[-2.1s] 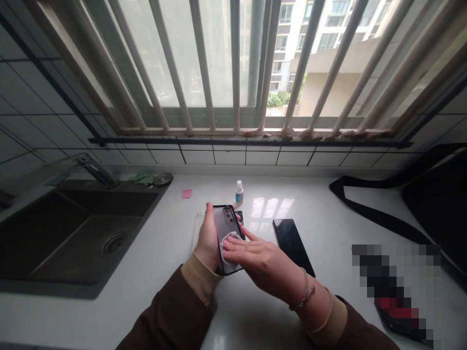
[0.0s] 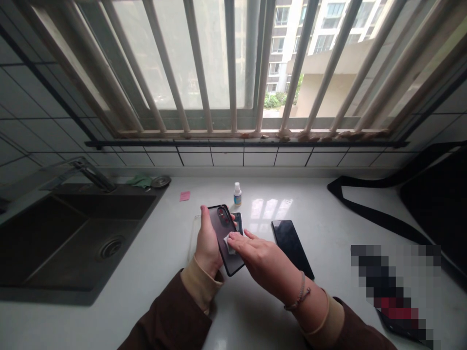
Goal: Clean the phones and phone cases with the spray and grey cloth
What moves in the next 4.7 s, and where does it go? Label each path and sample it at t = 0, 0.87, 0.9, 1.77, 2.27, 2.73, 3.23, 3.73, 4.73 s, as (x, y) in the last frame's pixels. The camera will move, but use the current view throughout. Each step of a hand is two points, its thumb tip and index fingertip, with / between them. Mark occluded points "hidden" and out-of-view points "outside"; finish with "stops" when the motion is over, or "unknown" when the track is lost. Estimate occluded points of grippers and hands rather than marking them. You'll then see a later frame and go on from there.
black-rimmed translucent phone case: (227, 239) (239, 248) (238, 247) (245, 276) (239, 258) (241, 269) (230, 248) (221, 231) (228, 211)
grey cleaning cloth: (232, 243) (235, 237) (234, 239) (255, 221) (261, 221) (255, 221) (246, 222) (235, 236) (257, 219)
left hand: (203, 207)/(228, 213) (217, 210)/(242, 221) (216, 210)/(241, 221) (258, 231)/(259, 241) (246, 219)/(247, 233) (252, 223)/(250, 241) unknown
right hand: (244, 251)/(225, 243) (246, 246)/(230, 238) (245, 248)/(229, 241) (261, 217)/(254, 221) (265, 215)/(256, 214) (261, 219)/(255, 223) (254, 238)/(242, 222) (245, 251)/(233, 238) (261, 216)/(255, 214)

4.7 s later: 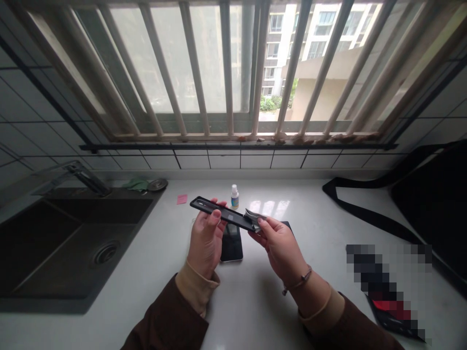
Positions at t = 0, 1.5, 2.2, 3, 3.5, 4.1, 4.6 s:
black-rimmed translucent phone case: (225, 214) (224, 212) (229, 219) (228, 216) (241, 227) (251, 264) (248, 255)
grey cleaning cloth: (254, 221) (253, 223) (249, 233) (253, 229) (256, 225) (259, 219) (259, 215)
left hand: (219, 210)/(216, 201) (227, 215)/(212, 201) (232, 215)/(222, 203) (236, 217)/(220, 203) (252, 230)/(237, 208) (261, 245)/(266, 247) (256, 236)/(263, 237)
right hand: (258, 218)/(252, 216) (258, 218)/(251, 215) (249, 231)/(241, 233) (254, 229)/(249, 235) (261, 218)/(251, 216) (265, 224)/(255, 217) (264, 216)/(256, 220)

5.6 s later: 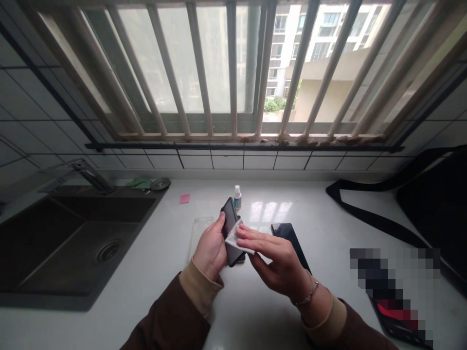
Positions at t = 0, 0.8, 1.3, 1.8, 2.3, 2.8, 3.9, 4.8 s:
black-rimmed translucent phone case: (232, 231) (221, 222) (227, 218) (217, 215) (241, 239) hidden (235, 246) (246, 252)
grey cleaning cloth: (237, 238) (244, 227) (251, 236) (252, 235) (249, 222) (241, 249) (243, 232) (243, 228)
left hand: (227, 213)/(235, 214) (203, 208)/(222, 205) (225, 213)/(213, 197) (213, 207)/(211, 203) (237, 213)/(254, 213) unknown
right hand: (254, 255)/(235, 244) (248, 233)/(240, 225) (251, 226)/(242, 227) (256, 224)/(251, 228) (254, 234)/(243, 219) (249, 240)/(236, 239) (252, 240)/(236, 233) (253, 238)/(238, 232)

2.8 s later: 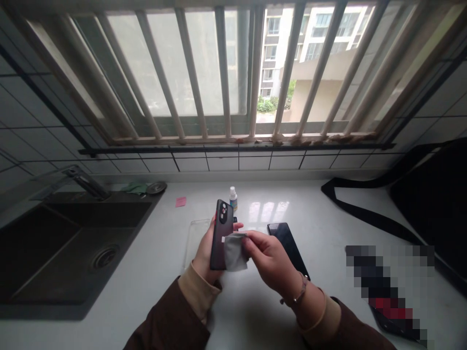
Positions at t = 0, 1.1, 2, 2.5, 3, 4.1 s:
black-rimmed translucent phone case: hidden (230, 247) (239, 254) (235, 251) (222, 237) (216, 242)
grey cleaning cloth: (235, 251) (237, 234) (237, 230) (234, 236) (230, 264) (241, 243)
right hand: (242, 242)/(230, 241) (246, 242)/(230, 235) (248, 240)/(232, 234) (242, 246)/(227, 245) (243, 257)/(232, 260) (250, 239)/(239, 241)

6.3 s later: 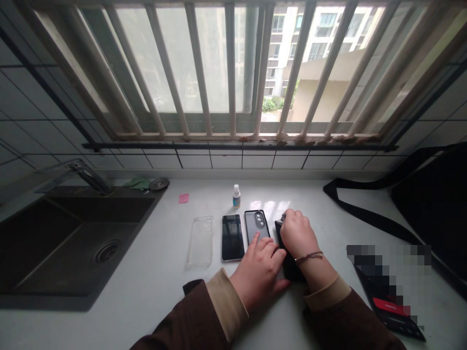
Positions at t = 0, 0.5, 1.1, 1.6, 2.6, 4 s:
grey cleaning cloth: (284, 219) (291, 211) (272, 219) (262, 226) (258, 219) (256, 220)
large black smartphone: (290, 253) (294, 251) (251, 234) (241, 232) (236, 227) (237, 227)
left hand: (291, 286)/(287, 256) (293, 275)/(282, 233) (254, 229)/(264, 229) (250, 225)/(256, 221) (243, 221)/(251, 216) (243, 222)/(251, 216)
right hand: (290, 221)/(286, 220) (295, 209)/(290, 210) (277, 209)/(271, 213) (266, 215)/(260, 220) (265, 214)/(262, 217) (263, 219)/(265, 219)

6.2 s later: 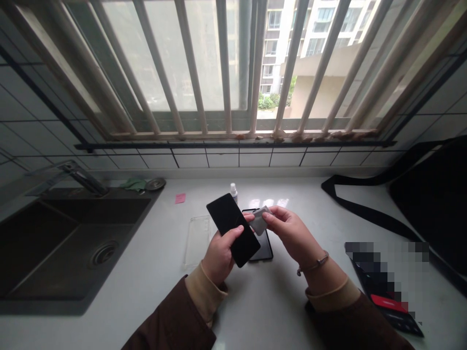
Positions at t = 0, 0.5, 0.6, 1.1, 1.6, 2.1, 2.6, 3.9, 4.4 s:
grey cleaning cloth: (260, 221) (262, 225) (264, 226) (276, 209) (243, 217) (229, 248) (226, 253) (223, 253) (247, 215)
large black smartphone: (233, 229) (234, 230) (234, 230) (241, 237) (251, 253) (232, 234) (230, 233) (226, 236) (238, 251)
left hand: (242, 224)/(252, 217) (243, 225)/(252, 219) (244, 226)/(252, 219) (248, 229)/(261, 232) (238, 222)/(268, 247) (219, 214)/(245, 226) (223, 213)/(243, 221) (219, 214)/(237, 221) (236, 220)/(258, 238)
right hand: (264, 214)/(259, 215) (263, 214)/(256, 217) (263, 213)/(256, 217) (280, 202)/(275, 203) (255, 228)/(241, 219) (237, 255)/(221, 255) (235, 259)/(219, 262) (235, 259)/(216, 258) (258, 225)/(242, 216)

